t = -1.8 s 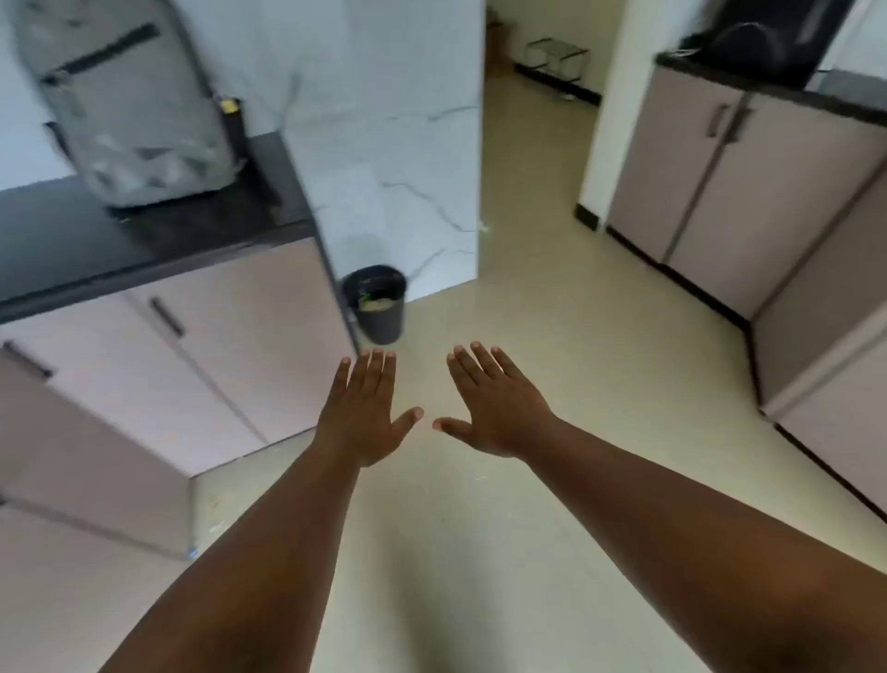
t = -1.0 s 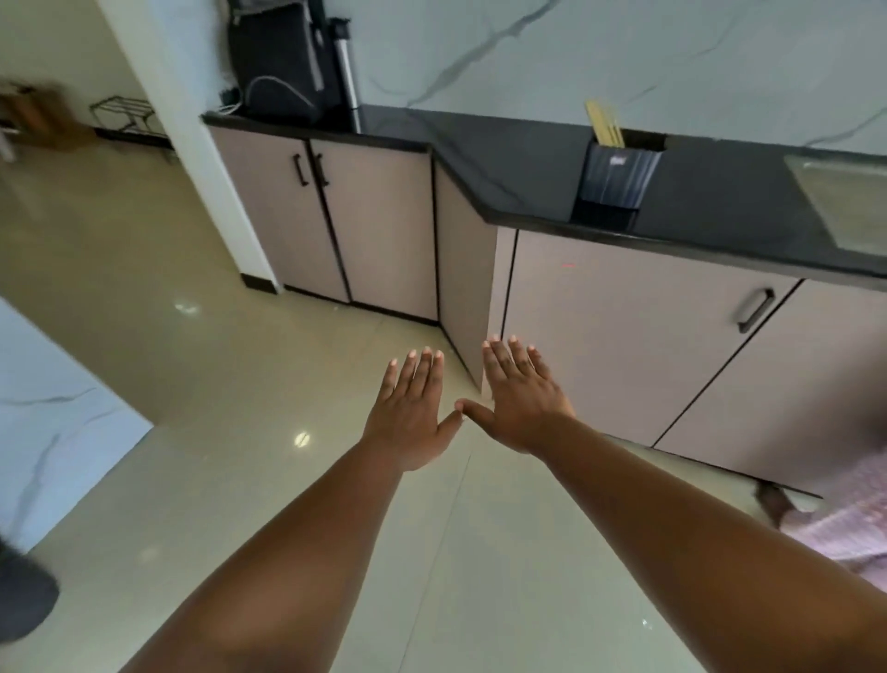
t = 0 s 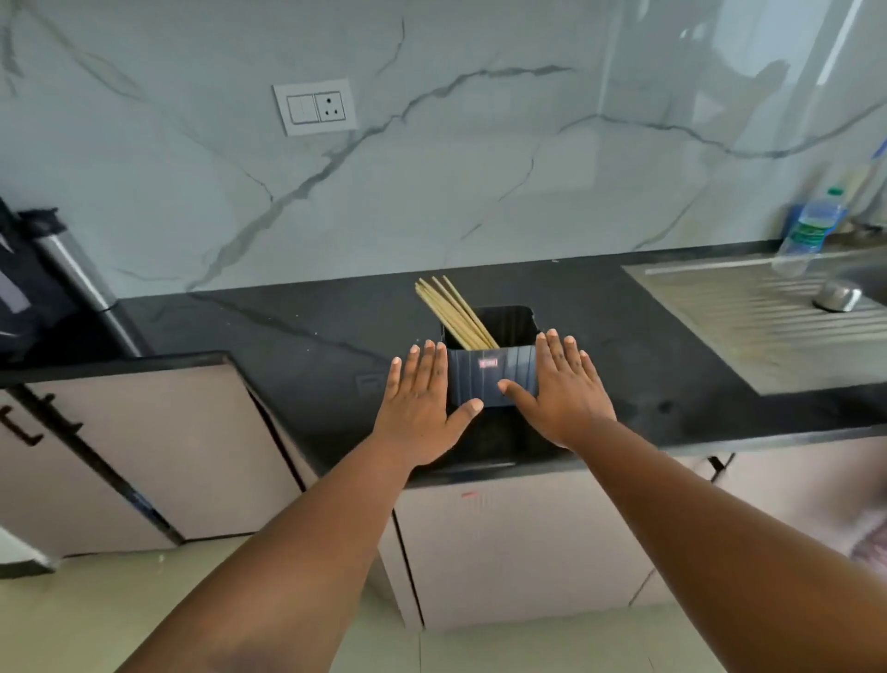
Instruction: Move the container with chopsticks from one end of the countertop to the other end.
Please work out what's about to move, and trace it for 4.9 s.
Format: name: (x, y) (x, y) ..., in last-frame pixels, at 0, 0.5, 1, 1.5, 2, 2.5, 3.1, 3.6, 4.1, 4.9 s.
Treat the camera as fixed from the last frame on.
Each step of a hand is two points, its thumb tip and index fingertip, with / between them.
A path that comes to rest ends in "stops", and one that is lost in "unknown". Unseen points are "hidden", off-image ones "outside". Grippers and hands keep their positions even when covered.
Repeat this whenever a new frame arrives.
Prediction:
dark grey ribbed container: (491, 361) (475, 341) (476, 340) (450, 342) (362, 416) outside hidden hidden hidden hidden
left hand: (474, 397)/(437, 342) (464, 334)/(422, 299) (416, 286)/(443, 305) (388, 299)/(412, 312) (269, 414)/(312, 392) unknown
right hand: (504, 381)/(543, 331) (476, 342)/(507, 281) (514, 277)/(492, 295) (474, 286)/(452, 306) (371, 343)/(358, 370) outside unknown

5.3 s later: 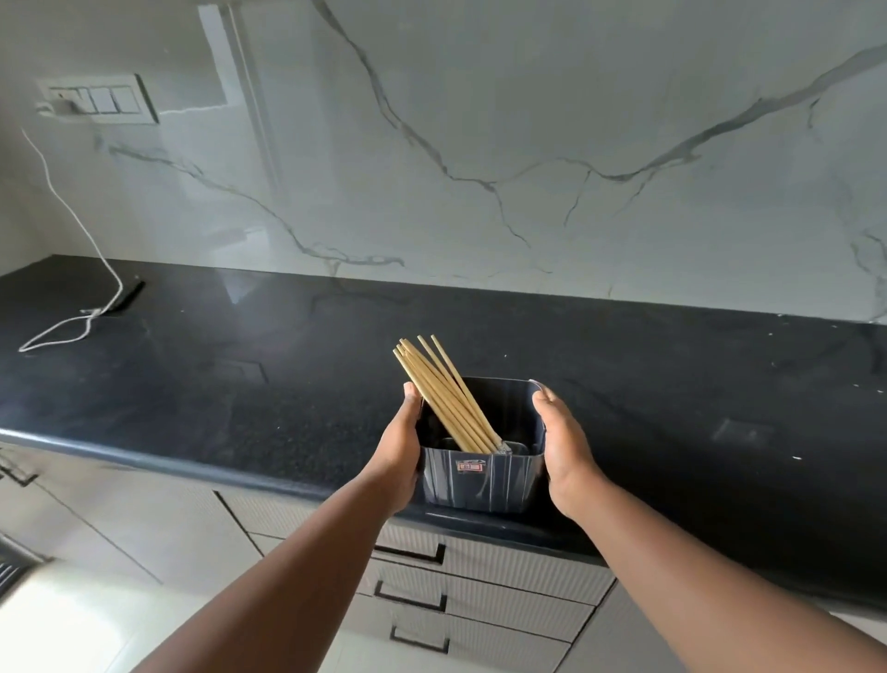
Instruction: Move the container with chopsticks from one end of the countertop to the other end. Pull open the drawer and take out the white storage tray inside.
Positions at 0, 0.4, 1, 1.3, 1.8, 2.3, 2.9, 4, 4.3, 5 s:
dark grey ribbed container: (481, 448) (460, 422) (456, 394) (447, 396) stops
ribbed drawer with black handle: (416, 547) (416, 547) (416, 547) (416, 547) (416, 547) (416, 547) (408, 542) (410, 549) (411, 550) (402, 598)
left hand: (412, 382)/(452, 399) (403, 358)/(439, 377) (404, 330)/(430, 347) (358, 364)/(385, 372) (333, 533)/(360, 560) (342, 507)/(373, 536) (322, 511)/(364, 548) (308, 531)/(363, 563) (301, 538)/(360, 567) (281, 624)/(336, 660)
right hand: (533, 393)/(526, 379) (509, 375)/(505, 363) (507, 348)/(510, 351) (539, 382)/(542, 391) (440, 579)/(436, 593) (430, 560)/(428, 560) (424, 571)/(420, 572) (424, 580)/(419, 589) (424, 580)/(415, 587) outside

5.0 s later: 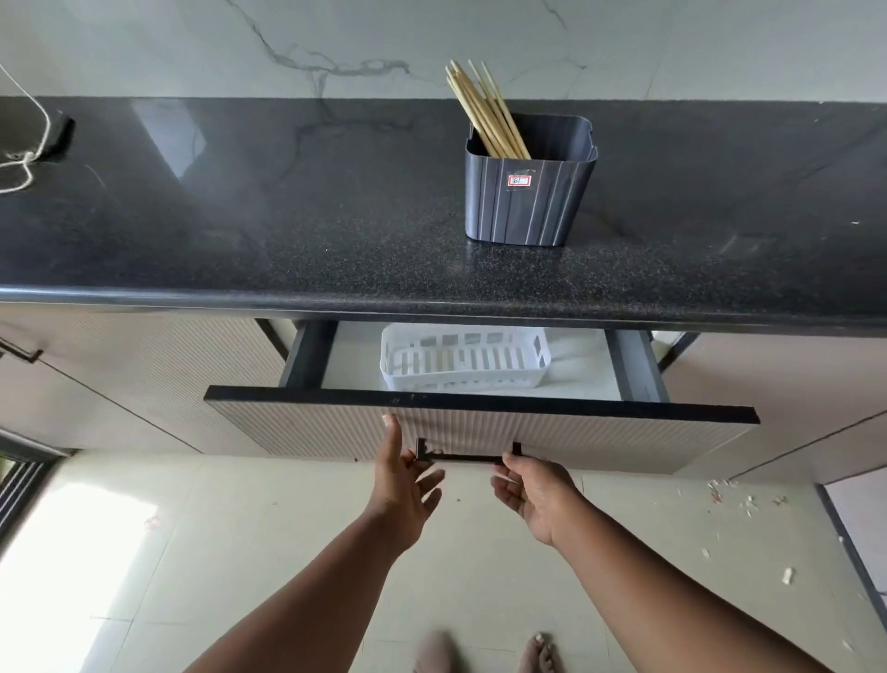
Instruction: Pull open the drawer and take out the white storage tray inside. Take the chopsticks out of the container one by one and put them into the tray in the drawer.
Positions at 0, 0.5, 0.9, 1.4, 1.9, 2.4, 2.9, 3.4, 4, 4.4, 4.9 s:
ribbed drawer with black handle: (470, 405) (486, 468) (483, 480) (473, 458) (468, 443) (472, 388) stops
pair of wooden chopsticks: hidden hidden hidden hidden hidden hidden hidden (489, 112) (490, 113) (495, 107) outside
left hand: (391, 417)/(436, 448) (445, 504)/(410, 445) (396, 501)/(391, 444) (390, 470)/(391, 419) (413, 464)/(399, 413) (446, 334)/(413, 281) (485, 245)/(433, 187) (447, 251)/(409, 206) (422, 261)/(393, 221) stops
right hand: (501, 458)/(499, 463) (536, 494)/(535, 478) (597, 522)/(549, 473) (593, 489)/(550, 448) (569, 474)/(556, 463) (554, 256)/(541, 264) (522, 135)/(505, 142) (486, 145)/(502, 136) (500, 149)/(504, 145) (508, 144)/(517, 146) outside

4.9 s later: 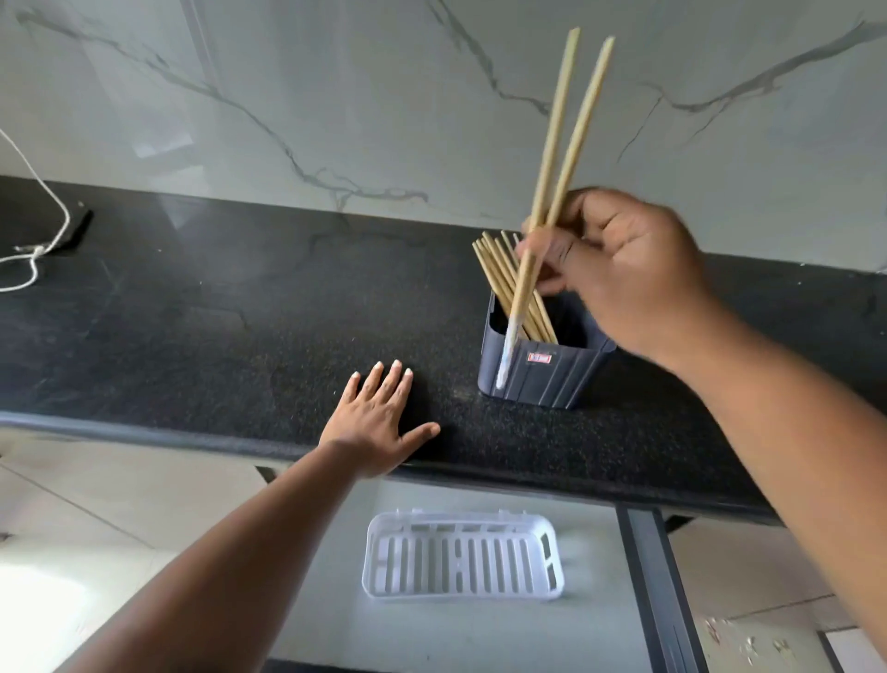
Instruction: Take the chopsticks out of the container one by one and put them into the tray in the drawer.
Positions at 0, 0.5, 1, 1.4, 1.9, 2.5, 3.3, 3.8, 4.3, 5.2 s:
pair of wooden chopsticks: (546, 215) (460, 533) (448, 555) (454, 575) (468, 575) (468, 575) (468, 575) (468, 575) (468, 575) hidden
pair of wooden chopsticks: hidden hidden hidden hidden hidden hidden (517, 281) (519, 270) (521, 267) (452, 566)
right hand: (529, 234)/(523, 233) (467, 526)/(472, 535) (471, 550)/(458, 552) (458, 574)/(460, 581) (467, 532)/(455, 520) (531, 297)/(531, 295) (502, 316)/(521, 314) (526, 293)/(534, 300) (502, 308)/(488, 305) (487, 563)/(477, 568)

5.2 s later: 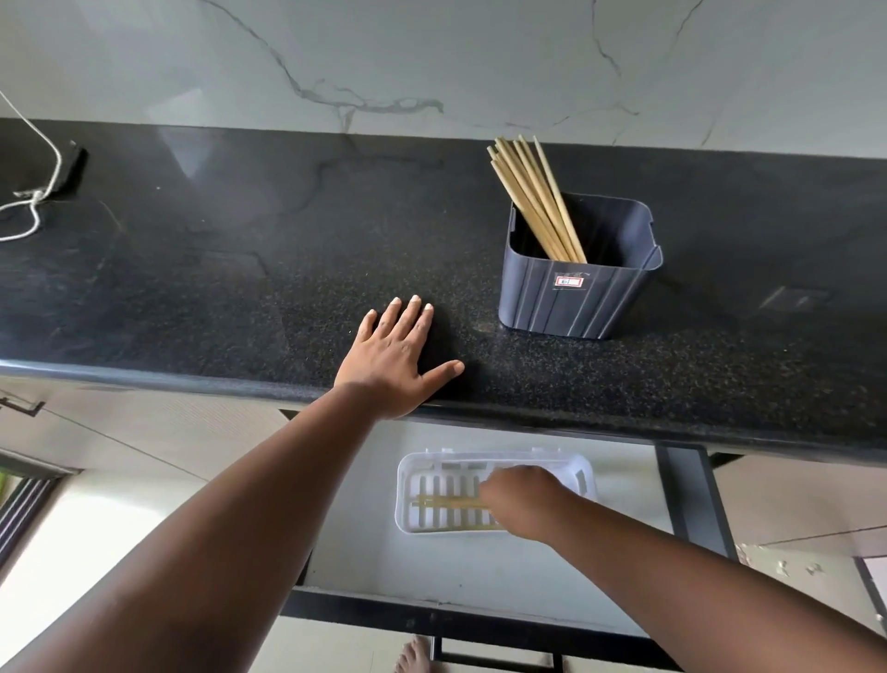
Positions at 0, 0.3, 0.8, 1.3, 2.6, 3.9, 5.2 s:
pair of wooden chopsticks: hidden hidden hidden (558, 202) (571, 54) (485, 504) hidden
right hand: (519, 500)/(508, 505) (514, 494)/(498, 498) (511, 519)/(499, 506) (553, 219)/(567, 200) (559, 123)/(537, 121) (519, 496)/(504, 501) (549, 224)/(553, 212)

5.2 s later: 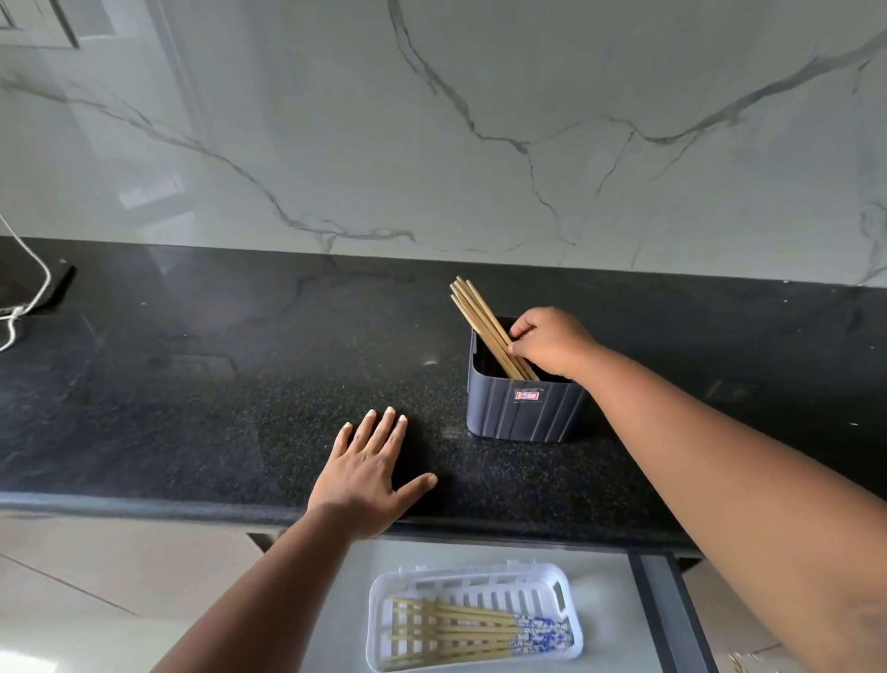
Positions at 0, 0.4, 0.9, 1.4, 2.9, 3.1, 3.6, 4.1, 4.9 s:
pair of wooden chopsticks: (499, 330) (502, 327) (527, 282) (470, 420) (465, 621) hidden hidden hidden hidden
right hand: (507, 345)/(509, 334) (505, 346)/(512, 348) (518, 296)/(520, 298) (474, 454)/(461, 438) (488, 592)/(471, 584) (498, 611)/(481, 594) (511, 339)/(504, 338) (507, 356)/(500, 362) (496, 353)/(502, 363)

